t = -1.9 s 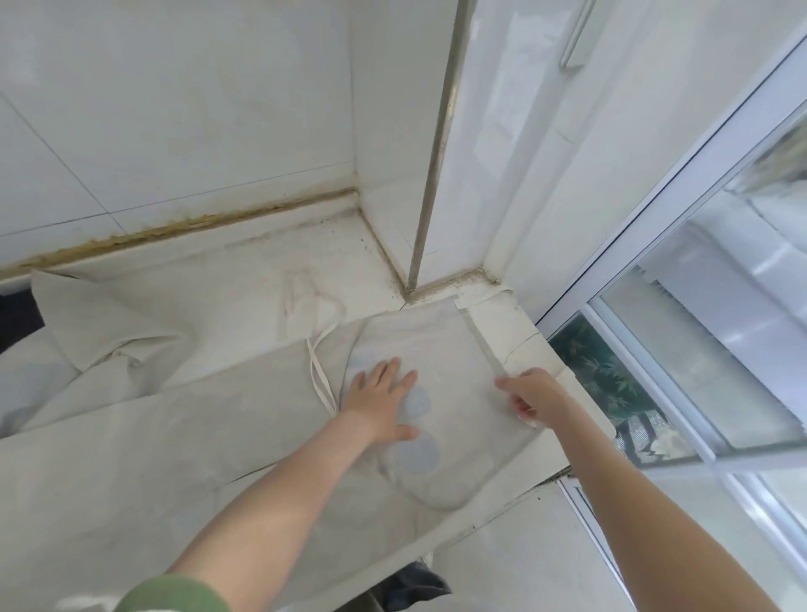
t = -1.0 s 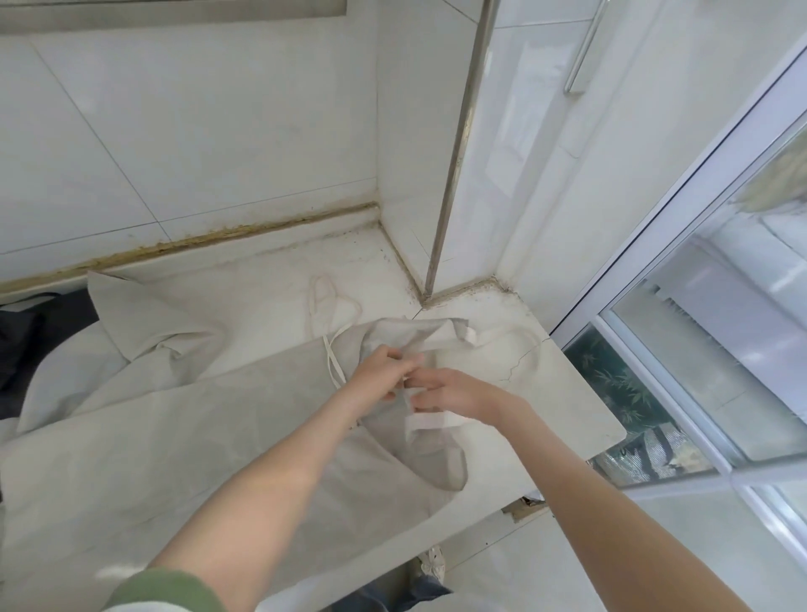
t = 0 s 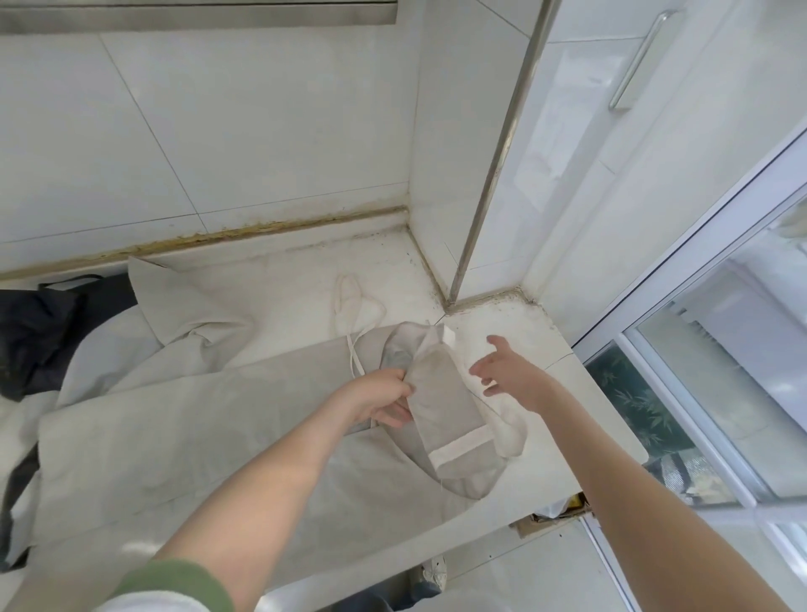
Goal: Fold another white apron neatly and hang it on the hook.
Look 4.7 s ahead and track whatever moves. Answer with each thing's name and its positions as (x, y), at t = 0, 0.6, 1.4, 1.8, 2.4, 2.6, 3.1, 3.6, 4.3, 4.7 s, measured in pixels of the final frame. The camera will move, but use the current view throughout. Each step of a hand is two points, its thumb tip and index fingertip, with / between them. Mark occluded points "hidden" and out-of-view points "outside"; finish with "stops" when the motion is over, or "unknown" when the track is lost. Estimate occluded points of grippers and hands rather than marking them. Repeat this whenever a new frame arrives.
off-white apron with cutlery print: (258, 454) (244, 470) (249, 472) (237, 473) (266, 466) (282, 458) (309, 458) (322, 446) (316, 440) (324, 443)
left hand: (414, 393)/(423, 393) (375, 317)/(386, 354) (285, 383)/(268, 384) (312, 380)/(295, 363) (391, 358)/(399, 313) (402, 339)/(402, 304) (417, 324)/(412, 320) (434, 285)/(429, 290) (472, 345)/(490, 334) (500, 361)/(497, 361)
right hand: (478, 373)/(480, 342) (392, 360)/(384, 354) (412, 404)/(408, 368) (401, 440)/(404, 397) (493, 448)/(483, 427) (518, 449)/(521, 449) (531, 395)/(503, 421) (527, 419)/(522, 431) (540, 410)/(529, 400) (540, 418)/(539, 423)

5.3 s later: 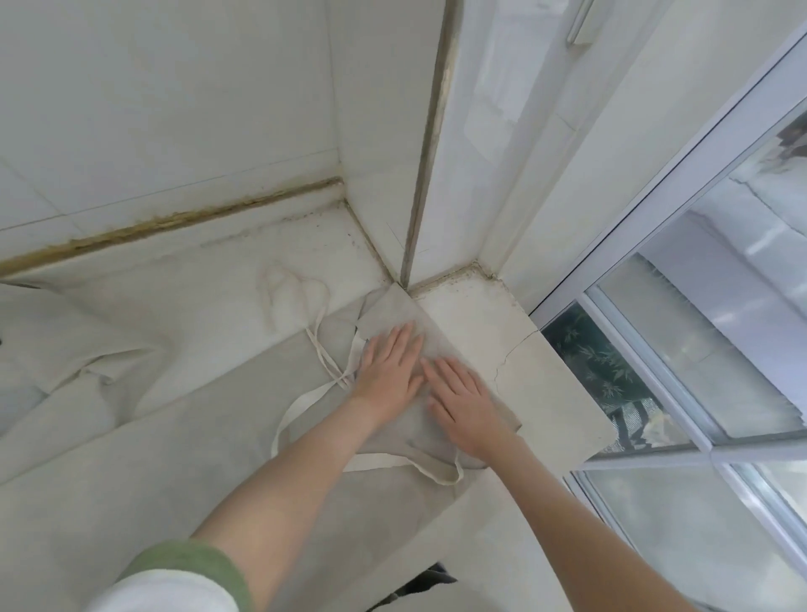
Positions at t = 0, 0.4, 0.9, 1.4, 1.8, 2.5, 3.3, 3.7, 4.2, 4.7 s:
off-white apron with cutlery print: (252, 492) (259, 497) (286, 480) (281, 485) (282, 461) (289, 468) (278, 492) (239, 486) (240, 492) (261, 499)
left hand: (422, 368)/(417, 330) (361, 414)/(352, 360) (247, 389)/(230, 353) (235, 388)/(233, 387) (192, 387)/(206, 387) (207, 490)/(226, 460) (187, 465)/(181, 466) (285, 475)/(260, 392) (336, 450)/(339, 429) (361, 500)/(340, 499)
right hand: (431, 395)/(427, 356) (456, 399)/(464, 362) (349, 379)/(327, 343) (322, 371)/(296, 341) (325, 330)/(320, 325) (348, 414)/(306, 394) (353, 423)/(337, 403) (416, 366)/(436, 346) (439, 392)/(448, 394) (458, 399)/(465, 381)

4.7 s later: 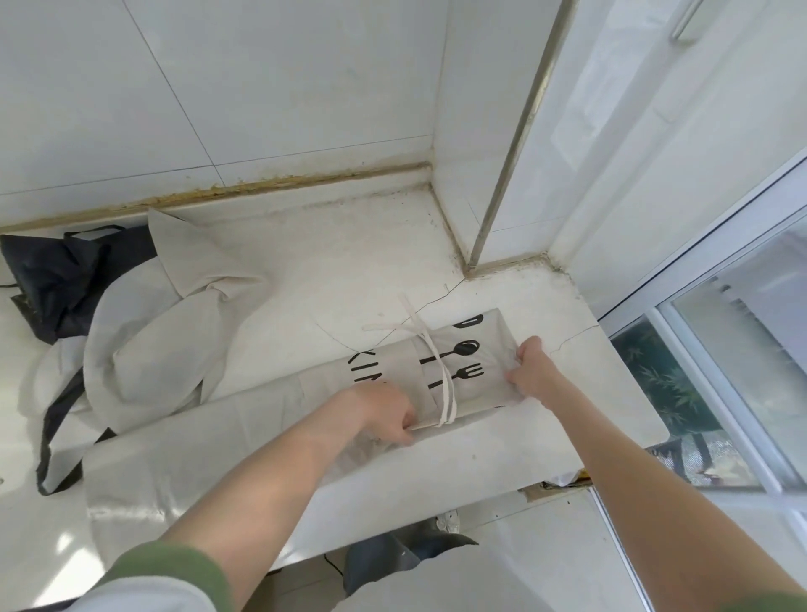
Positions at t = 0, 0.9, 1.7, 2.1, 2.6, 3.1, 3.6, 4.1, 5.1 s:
off-white apron with cutlery print: (328, 416) (401, 402) (444, 376) (436, 372) (431, 371) (438, 366) (428, 359) (419, 362) (409, 358)
left hand: (410, 437)/(393, 431) (390, 384)/(383, 347) (267, 353)/(256, 372) (252, 347)/(273, 354) (257, 362)/(255, 373) (270, 390)/(251, 392) (251, 409)/(239, 417) (247, 395)/(240, 404) (253, 389)/(257, 380)
right hand: (511, 374)/(521, 358) (426, 385)/(424, 345) (345, 382)/(348, 354) (332, 386)/(339, 341) (318, 360)/(306, 358) (315, 370)/(313, 349) (322, 400)/(315, 359) (286, 450)/(265, 408) (298, 406)/(296, 377)

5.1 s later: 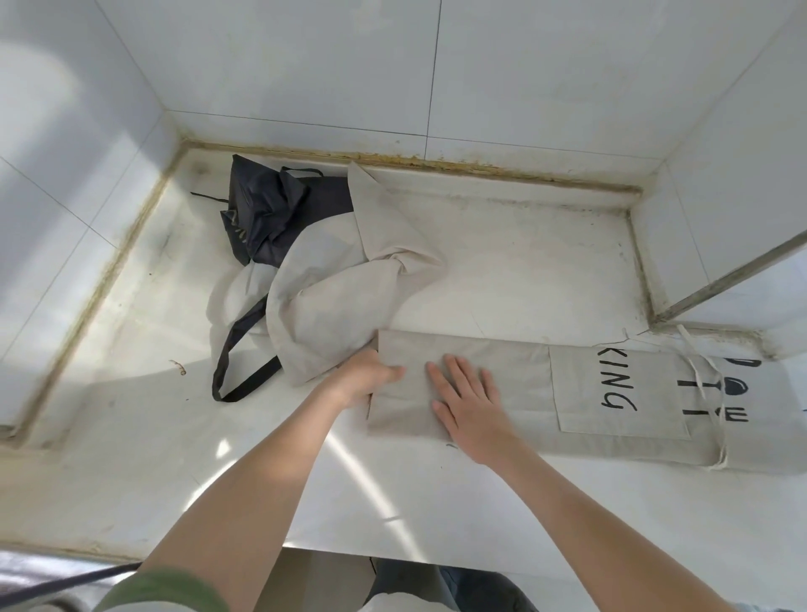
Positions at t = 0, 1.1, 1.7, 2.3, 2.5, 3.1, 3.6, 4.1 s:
off-white apron with cutlery print: (580, 397) (584, 407) (601, 402) (594, 402) (595, 404) (601, 399) (589, 399) (588, 400)
left hand: (406, 369)/(407, 360) (443, 386)/(442, 349) (407, 388)/(426, 344) (423, 384)/(428, 372) (418, 404)/(450, 382) (407, 352)/(424, 362) (445, 359)/(476, 333) (444, 371)/(450, 337)
right hand: (441, 400)/(440, 369) (454, 385)/(448, 382) (451, 364)/(455, 354) (465, 368)/(468, 336) (456, 372)/(449, 333) (446, 365)/(457, 334) (476, 353)/(461, 357) (506, 391)/(496, 357)

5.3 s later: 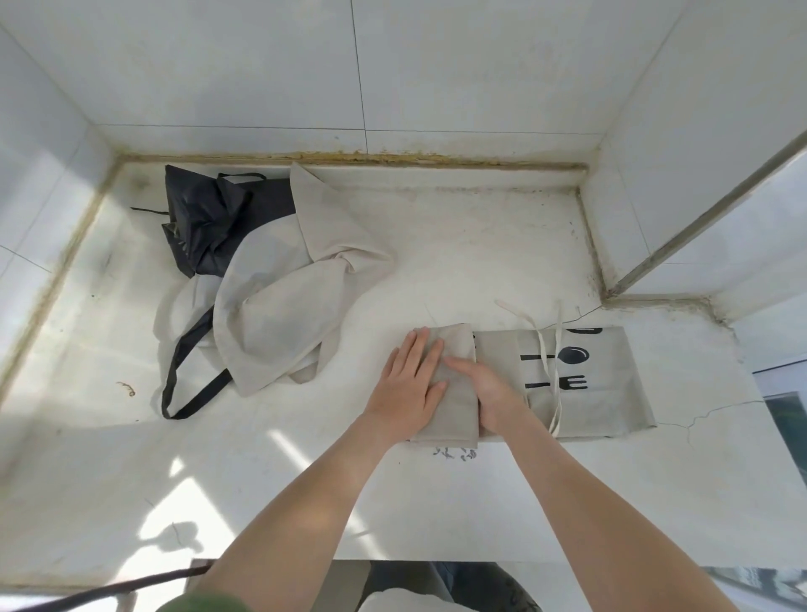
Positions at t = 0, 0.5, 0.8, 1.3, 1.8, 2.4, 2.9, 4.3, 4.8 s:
off-white apron with cutlery print: (523, 384) (517, 377) (500, 369) (505, 370) (486, 357) (457, 347) (450, 326) (448, 338) (428, 340)
left hand: (442, 380)/(436, 336) (426, 367)/(407, 327) (411, 342)/(394, 323) (410, 343)/(426, 335) (440, 340)/(414, 335) (414, 351)/(412, 343) (429, 352)/(430, 344) (408, 357)/(406, 336) (393, 354)/(399, 341)
right hand: (441, 357)/(428, 360) (431, 341)/(419, 340) (418, 337)/(401, 345) (425, 346)/(438, 331) (434, 334)/(423, 327) (445, 358)/(445, 355) (456, 389)/(455, 393) (485, 388)/(480, 398) (402, 384)/(413, 385)

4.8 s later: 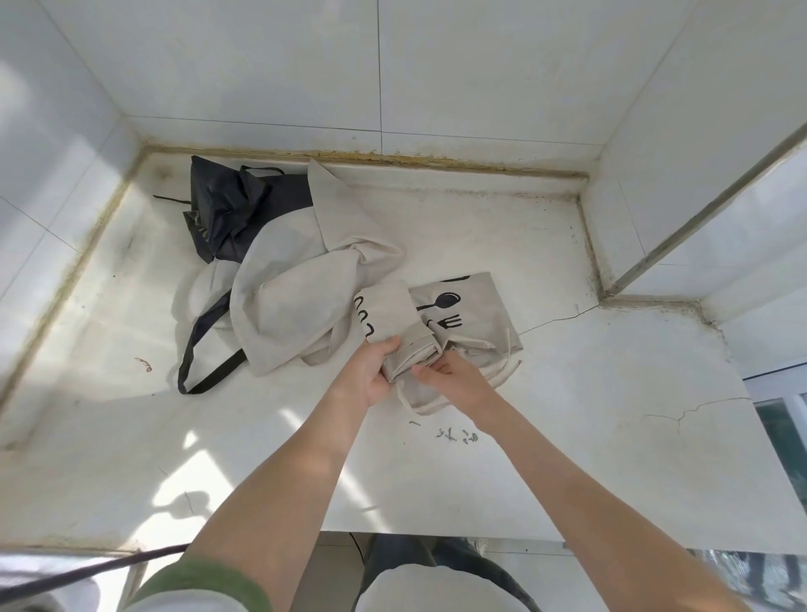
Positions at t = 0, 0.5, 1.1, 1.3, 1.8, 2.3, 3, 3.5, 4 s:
off-white apron with cutlery print: (435, 328) (436, 325) (441, 338) (444, 340) (460, 340) (448, 352) (444, 374) (440, 377) (448, 372)
left hand: (401, 341)/(406, 330) (406, 342)/(410, 330) (399, 352)/(397, 334) (400, 355)/(399, 335) (429, 320)/(434, 311) (431, 321)/(451, 336) (418, 337)/(421, 327) (416, 342)/(409, 345) (414, 336)/(390, 341)
right hand: (410, 367)/(420, 369) (426, 386)/(425, 400) (436, 379)/(431, 348) (441, 379)/(437, 354) (450, 318)/(424, 326) (452, 323)/(438, 334) (440, 369)/(434, 354) (428, 351)/(421, 345) (434, 357)/(450, 353)

